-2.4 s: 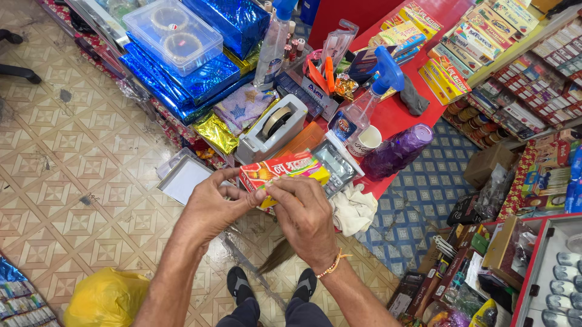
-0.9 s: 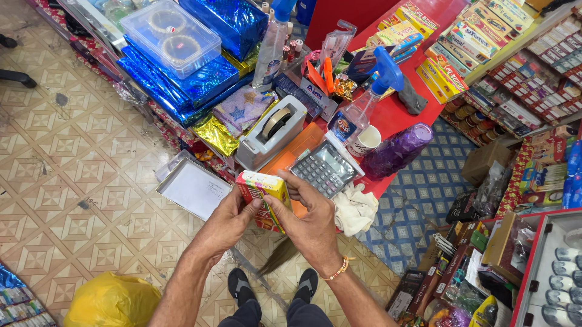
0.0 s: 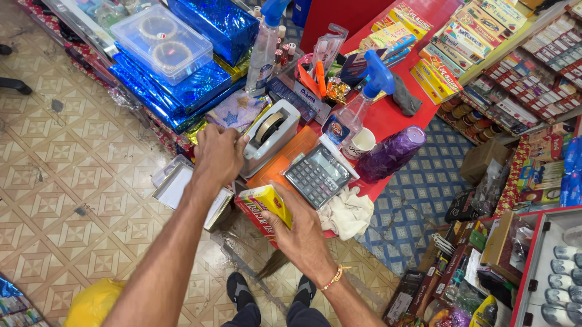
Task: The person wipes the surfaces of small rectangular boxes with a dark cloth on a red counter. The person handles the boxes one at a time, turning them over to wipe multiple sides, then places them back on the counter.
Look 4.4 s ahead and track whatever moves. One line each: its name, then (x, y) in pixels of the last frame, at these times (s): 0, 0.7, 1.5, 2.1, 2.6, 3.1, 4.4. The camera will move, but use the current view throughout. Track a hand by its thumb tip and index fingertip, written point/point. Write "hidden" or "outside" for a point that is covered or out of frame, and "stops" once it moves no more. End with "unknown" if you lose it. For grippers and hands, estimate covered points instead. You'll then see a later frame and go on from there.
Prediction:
red and yellow printed box: (266, 211) (267, 213) (280, 199) (274, 207) (272, 207) (270, 206) (447, 246)
left hand: (247, 139)/(239, 135) (238, 158)/(234, 157) (232, 193)/(229, 193) (259, 200)/(259, 195) (255, 199)/(253, 196) (258, 202)/(254, 211) (489, 251)/(476, 238)
right hand: (264, 213)/(274, 183) (263, 214)/(273, 198) (272, 209)/(289, 197) (265, 217)/(283, 205) (267, 221)/(281, 205) (267, 217)/(281, 205) (469, 222)/(459, 195)

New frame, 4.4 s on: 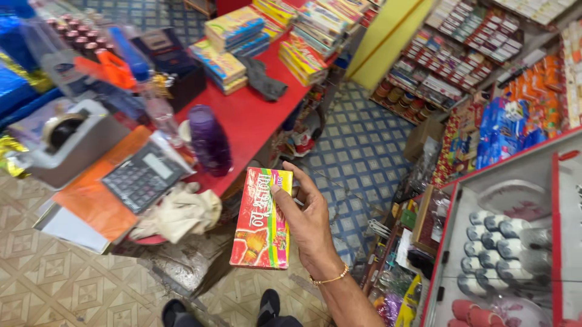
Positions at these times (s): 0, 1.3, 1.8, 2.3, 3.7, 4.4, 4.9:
red and yellow printed box: (262, 218) (293, 108) (271, 113) (280, 110) (278, 110) (271, 115) (279, 114)
dark grey cloth: (262, 80) (262, 80) (277, 75) (284, 86) (277, 88) (266, 105) (280, 84)
left hand: (261, 214)/(262, 203) (288, 106)/(293, 108) (294, 128)/(256, 119) (294, 128)/(253, 108) (292, 115)/(248, 109) (277, 132)/(273, 142) (284, 125)/(267, 104)
right hand: (275, 190)/(283, 165) (336, 100)/(336, 96) (276, 87)/(272, 54) (297, 89)/(284, 77) (291, 99)/(279, 80) (284, 108)/(265, 93) (298, 96)/(280, 76)

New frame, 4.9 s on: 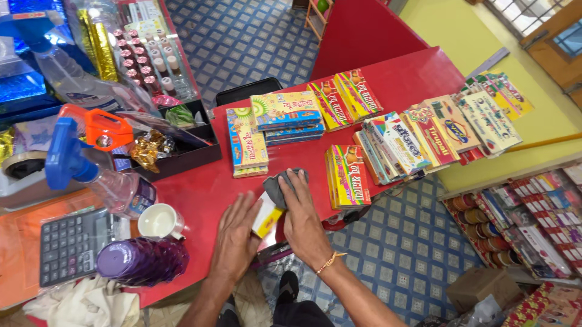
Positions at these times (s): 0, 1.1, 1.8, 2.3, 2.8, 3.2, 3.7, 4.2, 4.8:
red and yellow printed box: (266, 215) (264, 218) (273, 213) (255, 211) (270, 206) (274, 202) (271, 203) (268, 203) (262, 204)
dark grey cloth: (280, 186) (282, 185) (295, 179) (271, 184) (263, 200) (313, 192) (285, 192) (309, 182) (293, 204)
left hand: (267, 230)/(258, 197) (270, 240)/(234, 199) (270, 225)/(232, 195) (257, 224)/(253, 207) (260, 234)/(257, 215) (276, 212)/(268, 194) (273, 215)/(270, 207) (295, 236)/(272, 206) (273, 232)/(253, 200)
right hand: (294, 211)/(283, 179) (291, 212)/(284, 184) (305, 191)/(302, 169) (277, 208)/(264, 181) (267, 216)/(259, 187) (317, 197)/(320, 174) (302, 212)/(278, 175) (323, 191)/(313, 165) (310, 204)/(302, 189)

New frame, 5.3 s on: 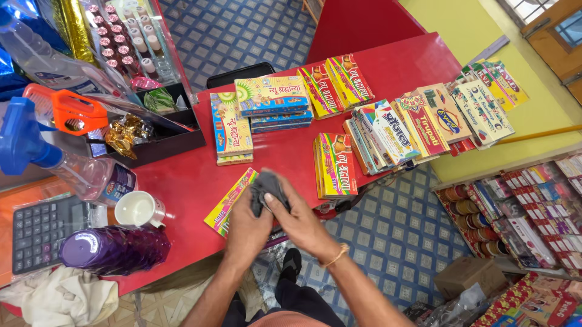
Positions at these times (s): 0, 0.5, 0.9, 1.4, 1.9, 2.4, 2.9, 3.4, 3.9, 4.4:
red and yellow printed box: (231, 203) (234, 211) (236, 220) (246, 210) (264, 195) (257, 183) (281, 199) (262, 208) (333, 164) (348, 170)
dark grey cloth: (266, 192) (265, 191) (254, 186) (261, 184) (243, 199) (251, 206) (301, 176) (277, 176) (378, 170) (373, 162)
left hand: (272, 198)/(266, 183) (241, 237)/(222, 196) (250, 238)/(211, 194) (260, 225)/(232, 200) (249, 216)/(238, 209) (232, 195)/(257, 191) (273, 206)/(276, 192) (264, 197)/(284, 196) (324, 163)/(316, 159) (344, 139)/(337, 129)
right hand: (271, 195)/(268, 174) (245, 218)/(233, 190) (248, 209)/(233, 183) (266, 202)/(257, 180) (257, 215)/(238, 191) (256, 219)/(246, 196) (295, 184)/(297, 161) (280, 186)/(278, 160) (372, 173)/(377, 156) (373, 170)/(374, 149)

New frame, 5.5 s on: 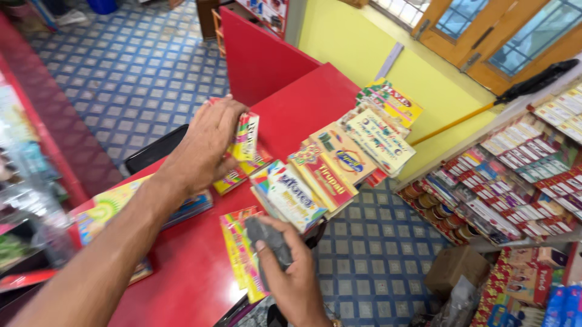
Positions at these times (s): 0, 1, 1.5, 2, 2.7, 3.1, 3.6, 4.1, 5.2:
dark grey cloth: (267, 243) outside outside outside outside outside (150, 279) outside outside
red and yellow printed box: (244, 136) (138, 321) (91, 326) (91, 326) outside (139, 312) (140, 324) (129, 319) (127, 324)
left hand: (235, 161)/(246, 112) outside outside outside/(133, 326) outside outside outside/(99, 313) outside outside
right hand: (260, 243)/(262, 220) outside/(165, 322) outside/(159, 325) outside outside/(98, 323) outside (159, 285)/(150, 261) outside outside

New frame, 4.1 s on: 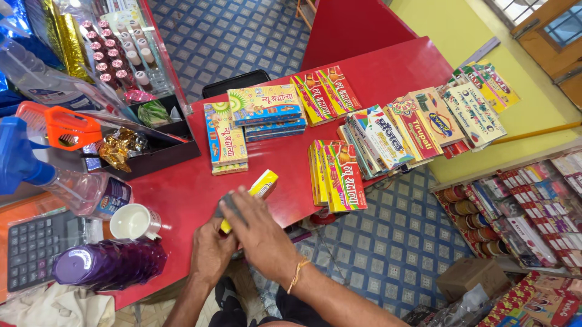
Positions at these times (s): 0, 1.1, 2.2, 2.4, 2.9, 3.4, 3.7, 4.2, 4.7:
dark grey cloth: (228, 206) (220, 220) (266, 167) (258, 179) (274, 188) (264, 230) (247, 269) outside outside
red and yellow printed box: (252, 198) (251, 201) (240, 207) (233, 212) (235, 208) (219, 245) (223, 321) outside outside
left hand: (243, 224)/(238, 214) (243, 241)/(201, 194) (239, 223)/(217, 205) (238, 223)/(226, 207) (226, 230)/(224, 216) (220, 247)/(216, 228) (217, 309)/(230, 285) outside outside
right hand: (246, 230)/(229, 199) (241, 236)/(222, 211) (279, 187)/(268, 158) (267, 201)/(255, 171) (277, 188)/(275, 170) (253, 231)/(251, 232) (252, 304)/(242, 272) outside/(210, 309) outside

